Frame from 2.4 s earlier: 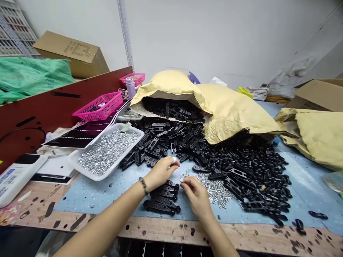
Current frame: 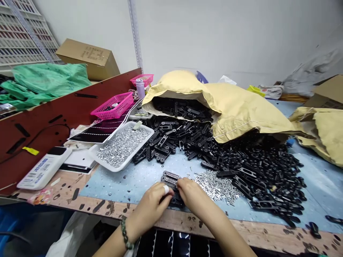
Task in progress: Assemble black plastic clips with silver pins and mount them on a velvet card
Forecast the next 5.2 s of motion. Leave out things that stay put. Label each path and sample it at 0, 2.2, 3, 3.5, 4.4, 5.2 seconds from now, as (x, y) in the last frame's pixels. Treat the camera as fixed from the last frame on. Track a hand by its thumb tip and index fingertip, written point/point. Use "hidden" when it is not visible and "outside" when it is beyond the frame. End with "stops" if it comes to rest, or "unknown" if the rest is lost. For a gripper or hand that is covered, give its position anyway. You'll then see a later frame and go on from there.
green electric screwdriver: hidden hidden (227, 161) (239, 167) (241, 173) (219, 168)
left hand: (169, 194)/(174, 197) (174, 199)/(173, 171) (176, 202)/(174, 173) (177, 201)/(175, 174) (179, 201)/(176, 174) (178, 202)/(177, 176)

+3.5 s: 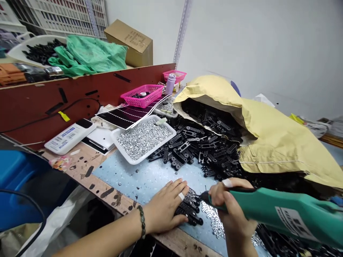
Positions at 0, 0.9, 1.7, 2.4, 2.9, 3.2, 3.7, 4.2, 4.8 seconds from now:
green electric screwdriver: (279, 214) (282, 221) (249, 199) (264, 208) (277, 237) (239, 200) outside outside outside
right hand: (222, 187)/(225, 184) (224, 204)/(226, 201) (208, 192)/(213, 192) (222, 210)/(226, 207) (215, 219)/(217, 218) (201, 211)/(203, 204) unknown

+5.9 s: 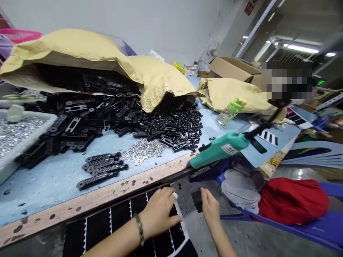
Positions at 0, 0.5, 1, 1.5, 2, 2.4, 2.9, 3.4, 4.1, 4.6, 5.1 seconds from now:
bunch of black plastic clips: (102, 169) (102, 169) (102, 169) (102, 169) (102, 169) (91, 175) (93, 174) (93, 174) (98, 174) (93, 176) (93, 176)
black scalloped piece of adhesive pads: (197, 201) (108, 201) (71, 212) (72, 213) (74, 209) (75, 208) (77, 206) (85, 206) (81, 203) (64, 207) (74, 204)
left hand: (183, 218)/(179, 201) (115, 199)/(127, 187) (64, 211)/(81, 187) (61, 217)/(82, 188) (65, 210)/(84, 185) (68, 203)/(83, 184) (80, 199)/(92, 177) (84, 204)/(98, 181) (84, 197)/(98, 176) (68, 198)/(82, 177) (76, 197)/(88, 179)
right hand: (201, 189)/(200, 199) (126, 214)/(125, 191) (98, 172)/(106, 180) (95, 174)/(102, 183) (92, 177)/(106, 181) (95, 168)/(87, 160) (105, 167)/(108, 167) (106, 170)/(111, 171) (104, 172)/(110, 165) (98, 167)/(98, 169) (97, 167)/(100, 169)

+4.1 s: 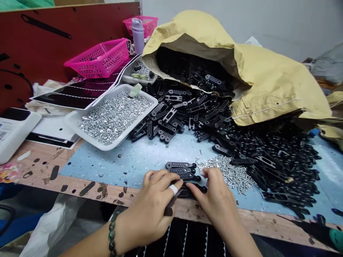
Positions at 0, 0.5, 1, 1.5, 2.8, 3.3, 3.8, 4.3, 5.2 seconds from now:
black scalloped piece of adhesive pads: (169, 208) (158, 205) (164, 206) (163, 198) hidden (158, 195) (161, 192) hidden hidden
left hand: (170, 201)/(185, 185) (160, 193)/(174, 178) (165, 197)/(177, 182) (164, 192)/(180, 177) (155, 193)/(174, 174) (158, 184)/(173, 167) (163, 182)/(175, 165) (176, 201)/(176, 158) (181, 196)/(180, 164)
right hand: (191, 182)/(197, 177) (187, 174)/(185, 175) (185, 172)/(184, 174) (186, 173)/(191, 168) (169, 187)/(161, 183) (180, 159)/(180, 162) (180, 159)/(179, 162) (199, 175)/(205, 160) (221, 183)/(213, 161)

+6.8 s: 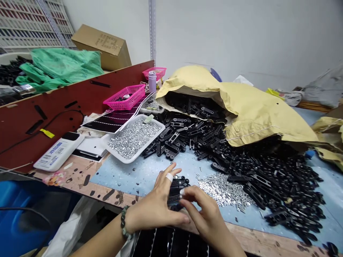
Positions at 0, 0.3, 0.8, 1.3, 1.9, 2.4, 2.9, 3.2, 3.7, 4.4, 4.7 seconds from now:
bunch of black plastic clips: (177, 192) (178, 190) (181, 191) (168, 188) (170, 191) (165, 186) (164, 188) (165, 187) (176, 189) stops
narrow black adhesive strip: hidden (204, 188) (202, 188) (195, 177) (181, 175) (194, 181) (195, 202) (182, 207) (197, 200) (177, 199) (177, 200)
left hand: (179, 206)/(177, 167) (181, 205)/(175, 171) (181, 206)/(181, 177) (163, 196)/(166, 175) (165, 207)/(173, 191) (168, 204)/(182, 194) (168, 210)/(179, 204) (164, 213)/(175, 209) (176, 203)/(177, 173) (164, 220)/(175, 205) (164, 222)/(175, 205)
right hand: (189, 197)/(184, 195) (213, 189)/(208, 186) (210, 189)/(208, 188) (200, 180)/(200, 178) (185, 176)/(186, 175) (201, 182)/(201, 180) (202, 205)/(202, 202) (190, 208)/(188, 207) (205, 199)/(204, 195) (181, 195)/(181, 198) (181, 194)/(181, 198)

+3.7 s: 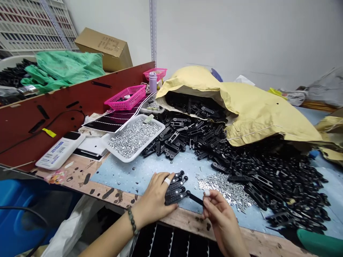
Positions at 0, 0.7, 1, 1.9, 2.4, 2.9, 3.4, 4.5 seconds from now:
narrow black adhesive strip: (196, 199) (176, 199) (176, 199) (175, 201) (177, 199) (174, 199) hidden hidden
left hand: (175, 203)/(176, 172) (163, 220)/(174, 205) (163, 221)/(174, 205) (168, 230)/(174, 205) (170, 231)/(174, 199) (160, 224)/(163, 192) (160, 216)/(169, 199) outside
right hand: (203, 199)/(203, 194) (180, 195)/(180, 198) (180, 194)/(180, 197) (181, 195)/(180, 199) (182, 196)/(184, 180) (180, 199)/(181, 205) (174, 189)/(175, 195) outside

